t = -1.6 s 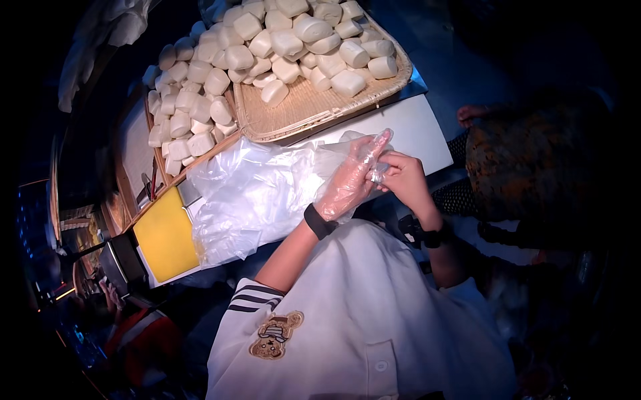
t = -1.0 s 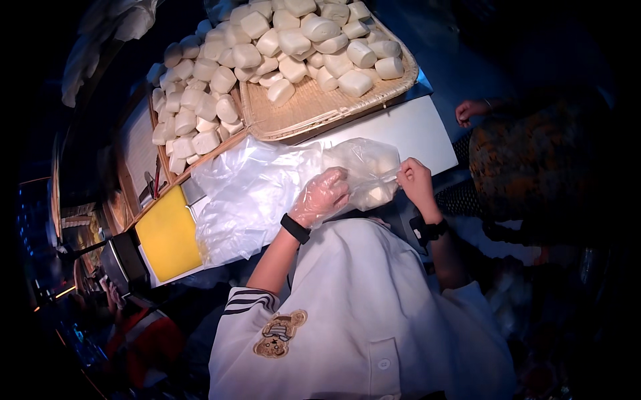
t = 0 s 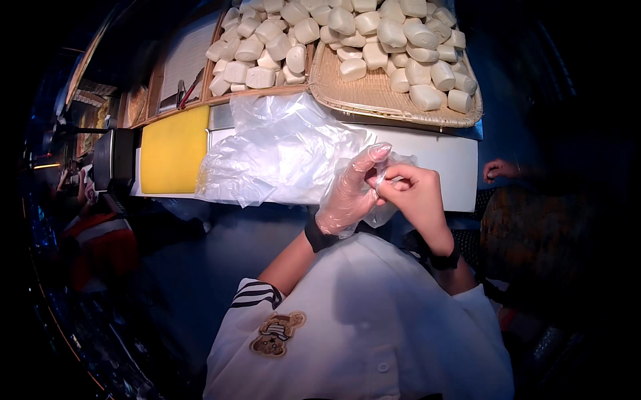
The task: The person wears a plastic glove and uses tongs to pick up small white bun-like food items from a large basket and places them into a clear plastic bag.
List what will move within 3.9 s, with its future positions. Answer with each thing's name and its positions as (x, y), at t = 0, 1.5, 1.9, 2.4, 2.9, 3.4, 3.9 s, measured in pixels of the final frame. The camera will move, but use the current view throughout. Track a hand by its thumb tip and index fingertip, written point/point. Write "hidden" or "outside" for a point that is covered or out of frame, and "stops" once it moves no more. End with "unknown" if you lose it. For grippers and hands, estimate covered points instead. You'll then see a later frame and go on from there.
clear plastic bag of buns: (379, 192) (108, 225) (88, 173) (100, 160) (94, 169) stops
left hand: (388, 187)/(381, 144) (95, 219)/(101, 220) (79, 175)/(82, 172) (113, 150)/(105, 143) (121, 194)/(115, 184) (163, 257)/(166, 252) (167, 244)/(170, 240)
right hand: (377, 183)/(378, 183) (98, 188)/(101, 188) (84, 147)/(86, 146) (116, 139)/(119, 138) (236, 238)/(236, 233) (179, 265)/(182, 262) (90, 329)/(80, 325)

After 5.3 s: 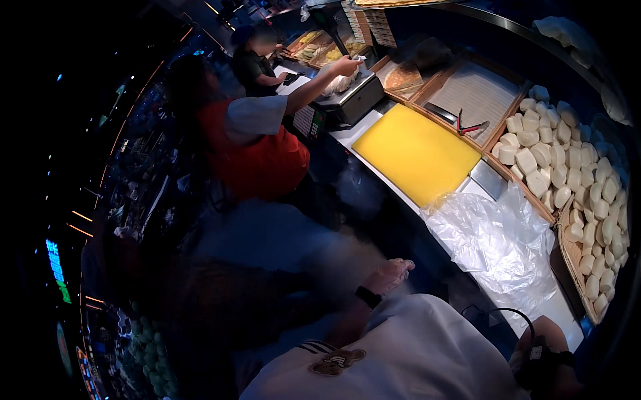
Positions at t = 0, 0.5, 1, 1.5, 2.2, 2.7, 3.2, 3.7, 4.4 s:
left hand: (406, 270)/(411, 270) (383, 310)/(385, 306) (382, 334)/(380, 329) (388, 391)/(387, 387) (426, 346)/(428, 340) (451, 313)/(455, 310) (513, 273)/(515, 265) (483, 244)/(480, 241) (458, 132)/(450, 130)

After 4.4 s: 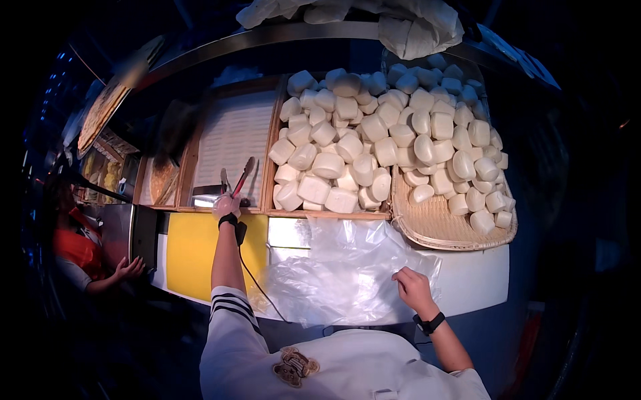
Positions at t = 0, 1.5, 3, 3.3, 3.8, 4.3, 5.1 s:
red-handled metal tongs: (236, 182) (479, 148) (512, 166) (494, 150) (509, 173) (472, 212) (466, 130)
white steamed bun: hidden hidden hidden (490, 156) (501, 167) (421, 210) (418, 212)
left hand: (238, 195)/(230, 197) (421, 139)/(402, 113) (468, 156)/(461, 142) (489, 166)/(483, 143) (493, 174)/(496, 159) (426, 221)/(406, 198) (437, 141)/(430, 111)
right hand: (401, 279)/(396, 277) (481, 162)/(494, 148) (511, 180)/(526, 172) (498, 162)/(503, 159) (510, 185)/(518, 168) (473, 227)/(485, 200) (470, 144)/(479, 128)

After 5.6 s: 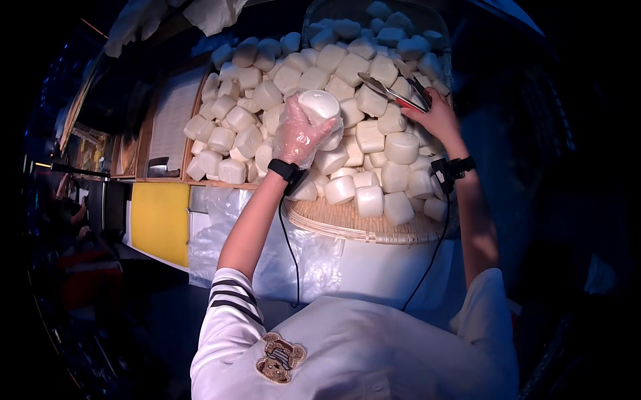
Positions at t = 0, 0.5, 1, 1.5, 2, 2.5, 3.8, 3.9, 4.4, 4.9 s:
red-handled metal tongs: (399, 93) (387, 80) (407, 126) (426, 196) (361, 73) (362, 69) (408, 137) (418, 183) (445, 217) (414, 222)
white steamed bun: (319, 105) (317, 126) (315, 146) (313, 165) stops
white steamed bun: (372, 101) (365, 95) (360, 130) (382, 182) (354, 167) (354, 167) (354, 167) hidden hidden hidden
white steamed bun: (383, 72) (375, 67) (374, 95) (374, 144) stops
white steamed bun: hidden hidden hidden hidden hidden (333, 57) (334, 86) (359, 148) (364, 187) (358, 201)
white steamed bun: hidden hidden hidden hidden hidden hidden (381, 88) (394, 145) (392, 170) (390, 185)
left hand: (336, 122)/(305, 94) (378, 120)/(352, 88) (375, 149)/(351, 119) (364, 184)/(379, 160) (266, 133)/(255, 119) (335, 63)/(321, 53) (340, 102)/(320, 67) (335, 159)/(342, 127) (362, 210)/(354, 176) (356, 219)/(350, 182)
right hand: (404, 108)/(426, 84) (399, 101)/(418, 84) (414, 149)/(436, 121) (421, 222)/(445, 195) (365, 89)/(394, 94) (373, 79)/(396, 97) (411, 160)/(432, 131) (421, 205)/(446, 176) (434, 234)/(464, 214) (411, 235)/(434, 212)

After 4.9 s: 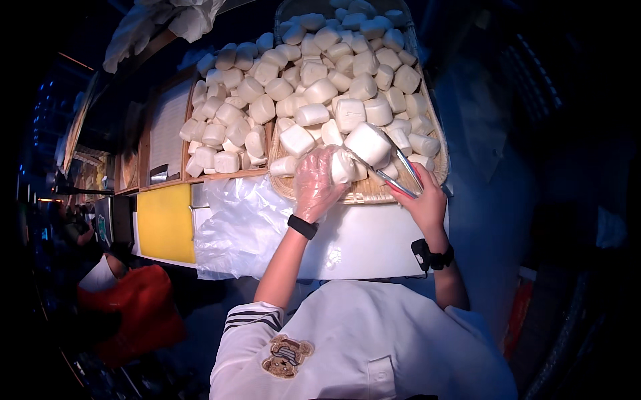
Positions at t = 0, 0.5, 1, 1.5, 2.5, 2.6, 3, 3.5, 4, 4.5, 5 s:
red-handled metal tongs: (393, 170) (435, 191) (407, 79) (420, 62) (332, 117) (334, 80) (294, 73) (285, 102) stops
white steamed bun: (368, 144) (406, 167) (411, 172) (411, 172) hidden hidden hidden hidden hidden hidden hidden
left hand: (342, 182)/(329, 146) (333, 177)/(321, 145) (374, 86)/(367, 76) (408, 84)/(382, 55) (253, 279)/(248, 269) (250, 302)/(243, 293) (274, 346)/(269, 344) (297, 356)/(297, 356) (305, 343)/(299, 335) (365, 354)/(359, 348) (345, 355)/(343, 354)
right hand: (397, 189)/(415, 164) (432, 211)/(455, 176) (404, 101)/(423, 90) (418, 83)/(432, 75) (347, 126)/(367, 91) (344, 92)/(365, 69) (299, 69)/(310, 55) (296, 181)/(290, 174) (412, 270)/(409, 266) (403, 268)/(398, 265) (446, 222)/(441, 219)

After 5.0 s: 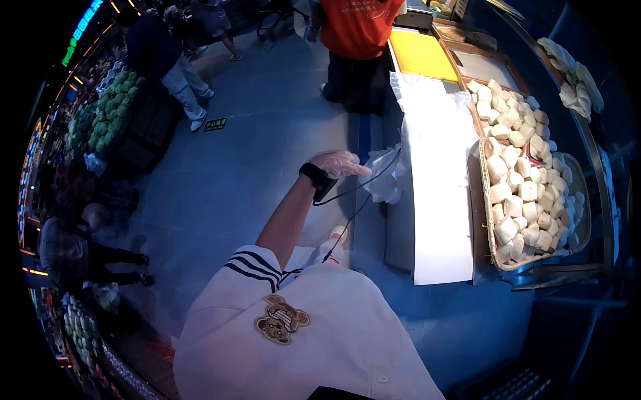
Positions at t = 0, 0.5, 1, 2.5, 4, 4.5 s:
left hand: (366, 172)/(353, 175) (347, 211)/(346, 205) (368, 91)/(374, 83) (255, 222)/(255, 223) (347, 162)/(352, 160) (334, 142)/(336, 143)
right hand: (441, 292)/(441, 289) (432, 310)/(432, 309) (448, 272)/(449, 272) (387, 267)/(387, 266) (407, 164)/(408, 160) (421, 148)/(437, 140)

